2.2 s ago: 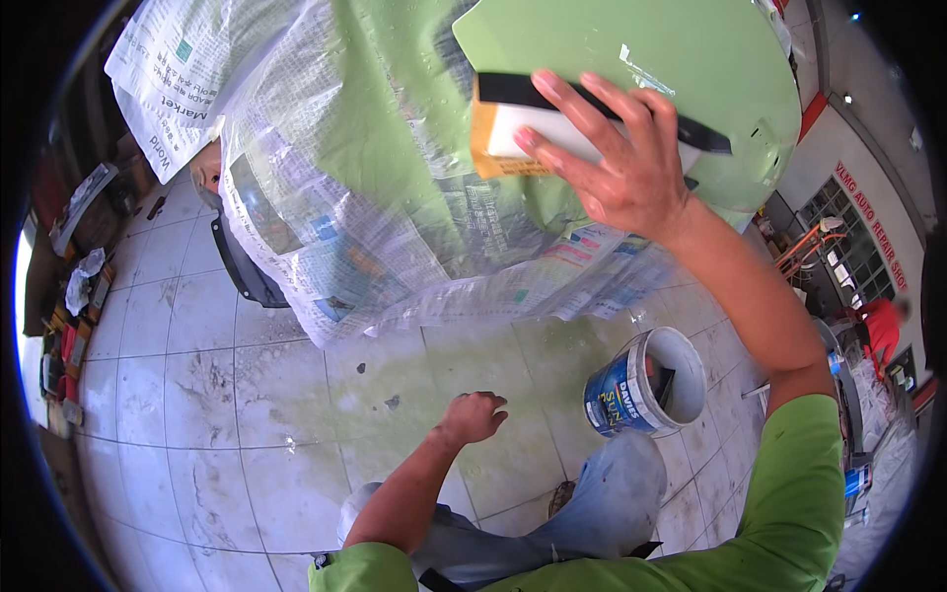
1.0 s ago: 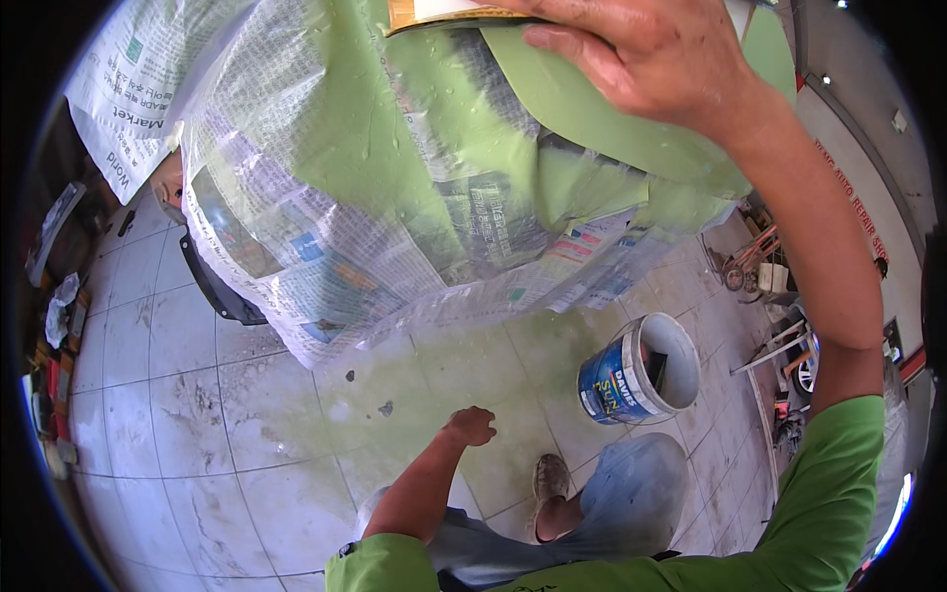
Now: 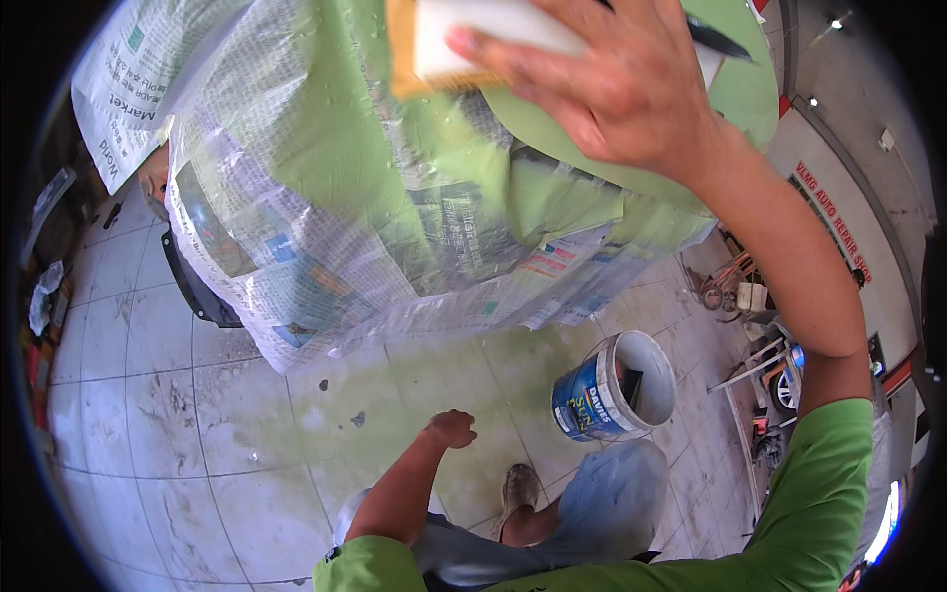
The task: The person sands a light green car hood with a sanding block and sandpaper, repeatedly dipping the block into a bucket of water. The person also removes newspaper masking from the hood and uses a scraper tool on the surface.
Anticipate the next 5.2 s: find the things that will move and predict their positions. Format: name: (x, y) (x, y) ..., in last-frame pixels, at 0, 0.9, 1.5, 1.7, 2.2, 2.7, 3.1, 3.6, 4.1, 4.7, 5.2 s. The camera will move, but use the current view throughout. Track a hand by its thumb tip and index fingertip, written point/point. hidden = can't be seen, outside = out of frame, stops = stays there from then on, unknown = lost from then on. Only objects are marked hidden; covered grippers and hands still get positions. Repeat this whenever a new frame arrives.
white sanding block wrapped in sandpaper: (540, 37) (593, 141) (510, 90) (631, 175) (573, 135) (541, 104) (555, 120) (647, 184) (574, 111) (583, 124) (703, 41)
left hand: (474, 439)/(470, 426) (460, 447)/(454, 433) (456, 448)/(449, 435) (466, 447)/(460, 433) (464, 448)/(458, 435) (452, 451)/(445, 438) (450, 453)/(443, 439) (473, 451)/(465, 437) (468, 451)/(460, 439) stops
right hand: (540, 80)/(481, 59) (588, 164)/(550, 144) (499, 118)/(444, 77) (620, 187)/(595, 176) (586, 160)/(534, 143) (544, 135)/(493, 119) (565, 140)/(508, 126) (642, 191)/(609, 185) (579, 134)/(522, 125) (586, 142)/(523, 141) (522, 43)/(469, 8)

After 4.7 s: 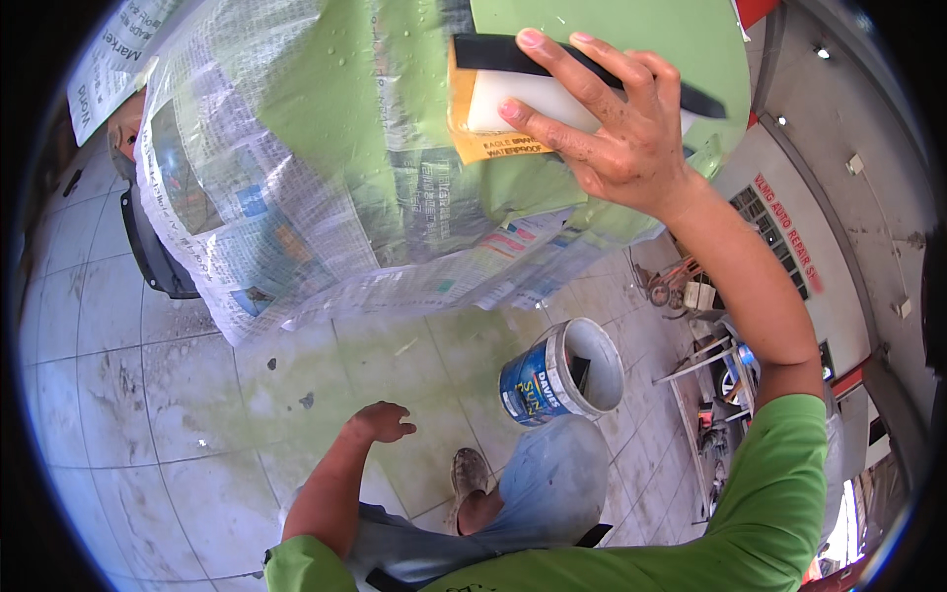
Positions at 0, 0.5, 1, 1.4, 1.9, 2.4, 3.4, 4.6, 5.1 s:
white sanding block wrapped in sandpaper: (565, 101) (692, 42) (549, 115) (557, 144) (483, 114) (458, 83) (620, 194) (458, 133) (597, 194)
left hand: (414, 431)/(403, 417) (411, 436)/(401, 423) (413, 435)/(404, 421) (413, 448)/(404, 433) (415, 455)/(402, 442) (460, 473)/(437, 452) (41, 337)/(39, 318) (776, 507)/(783, 502) (670, 525)/(629, 551)
right hand: (564, 118)/(506, 109) (517, 19)/outside (527, 120)/(501, 103) (536, 161)/(520, 143) (432, 138)/(397, 104) (405, 88)/(395, 31) (615, 191)/(608, 192) (454, 152)/(433, 96) (578, 204)/(570, 188)

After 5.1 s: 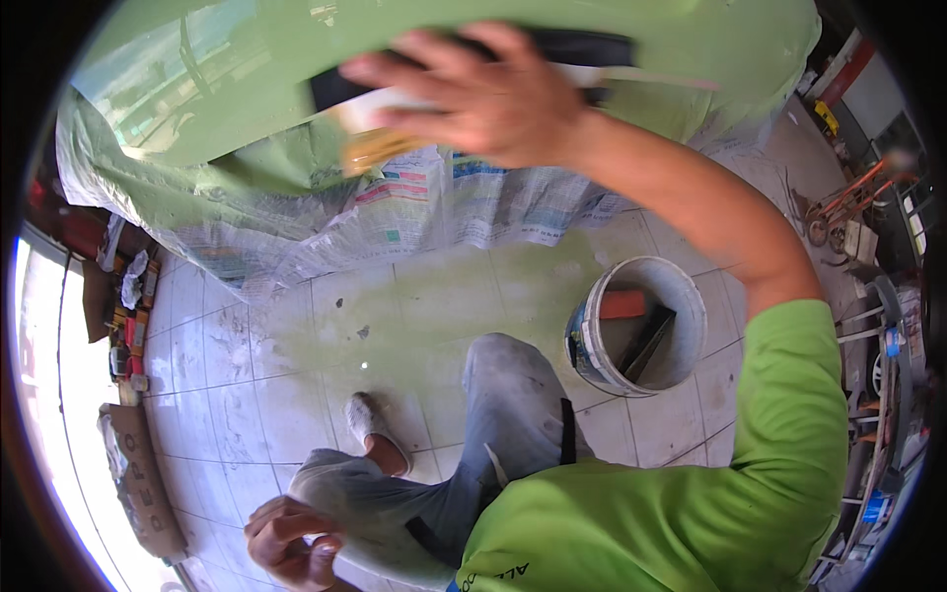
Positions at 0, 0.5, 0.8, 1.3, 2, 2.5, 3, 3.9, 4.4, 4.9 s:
white sanding block wrapped in sandpaper: (466, 92) (691, 94) (364, 94) (780, 194) (696, 333) (697, 334) (698, 333) (698, 334) (693, 332) (687, 332)
left hand: (340, 541)/(322, 525) (421, 409)/(432, 361) (521, 446)/(553, 398) (445, 124)/(490, 62) (770, 115)/(782, 83) (587, 340)/(587, 330) (740, 87)/(762, 85) (714, 104)/(751, 74) (763, 72)/(793, 57) (670, 97)/(711, 61)
right hand: (431, 118)/(384, 111) (675, 104)/(651, 93) (289, 149)/(269, 106) (764, 208)/(766, 182) (677, 330)/(684, 310) (679, 330)/(690, 309) (681, 328)/(695, 311) (683, 329)/(695, 310) (678, 329)/(691, 307) (672, 328)/(682, 306)

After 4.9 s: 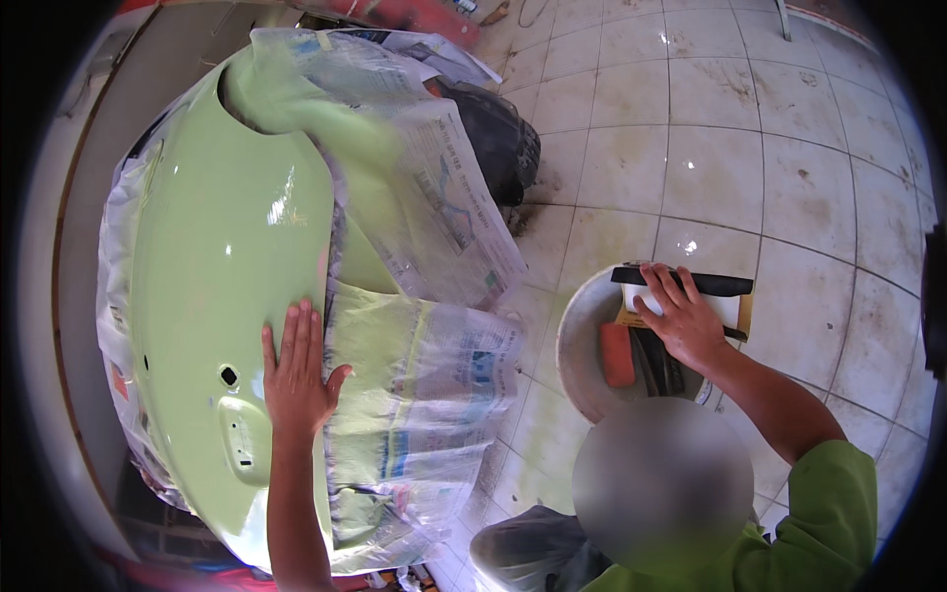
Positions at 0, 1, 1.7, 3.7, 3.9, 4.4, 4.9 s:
white sanding block wrapped in sandpaper: (681, 300) (663, 348) (709, 330) (296, 262) (335, 184) (331, 201) (323, 227)
left hand: (349, 363)/(310, 311) (487, 423)/(469, 399) (501, 544)/(487, 505) (155, 371)/(159, 331) (153, 365)/(160, 327) unknown
right hand: (663, 322)/(643, 300) (642, 374)/(630, 366) (683, 353)/(674, 342) (271, 286)/(288, 248) (311, 202)/(333, 167) (306, 232)/(322, 195) (298, 233)/(319, 197)

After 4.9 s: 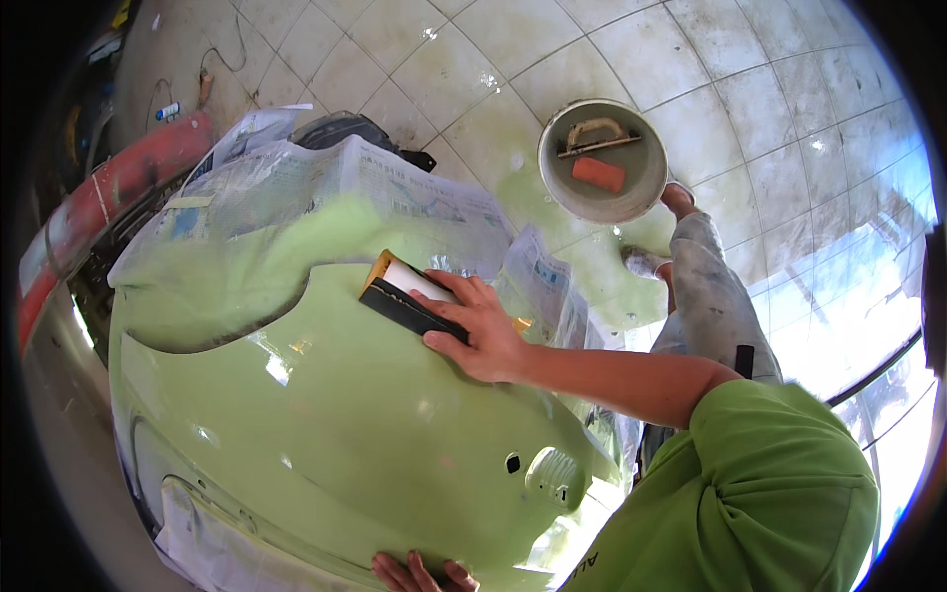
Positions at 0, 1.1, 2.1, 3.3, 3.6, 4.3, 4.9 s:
white sanding block wrapped in sandpaper: (429, 303) (394, 273) (630, 198) (412, 273) (376, 273) (330, 243) (366, 219)
left hand: (457, 565)/(409, 549) (441, 563)/(393, 549) (443, 378)/(392, 311) (477, 565)/(420, 556) (470, 572)/(417, 561) (451, 556)/(386, 543) (443, 551)/(372, 543)
right hand: (412, 334)/(395, 292) (367, 302)/(365, 262) (624, 200)/(626, 190) (421, 304)/(389, 267) (403, 303)/(365, 267) (335, 272)/(305, 238) (358, 255)/(331, 215)

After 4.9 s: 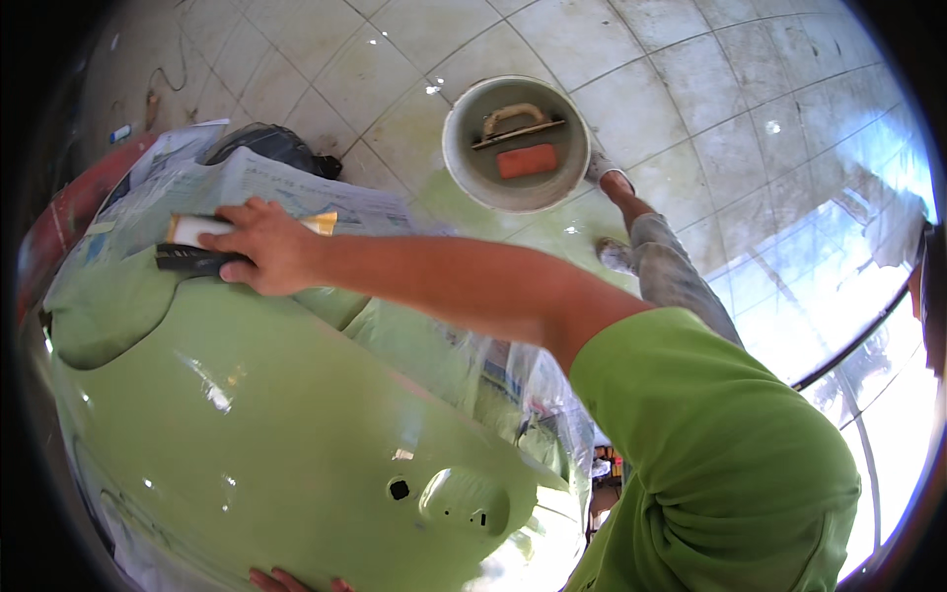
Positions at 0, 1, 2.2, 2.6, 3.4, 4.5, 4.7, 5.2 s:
white sanding block wrapped in sandpaper: (229, 244) (535, 186) (535, 186) (535, 186) (535, 186) (535, 186) (535, 186) hidden
taped newspaper masking with colour photos: (178, 586) (178, 586) (338, 570) (348, 580) (342, 591) outside outside outside
left hand: (340, 583)/(270, 569) outside outside outside outside outside outside outside
right hand: (229, 281)/(203, 244) (550, 19)/outside (671, 203)/(672, 180) (702, 208)/(705, 188) (746, 231)/(746, 221) (432, 508)/(403, 485) (449, 318)/(442, 292) (587, 29)/(591, 33)

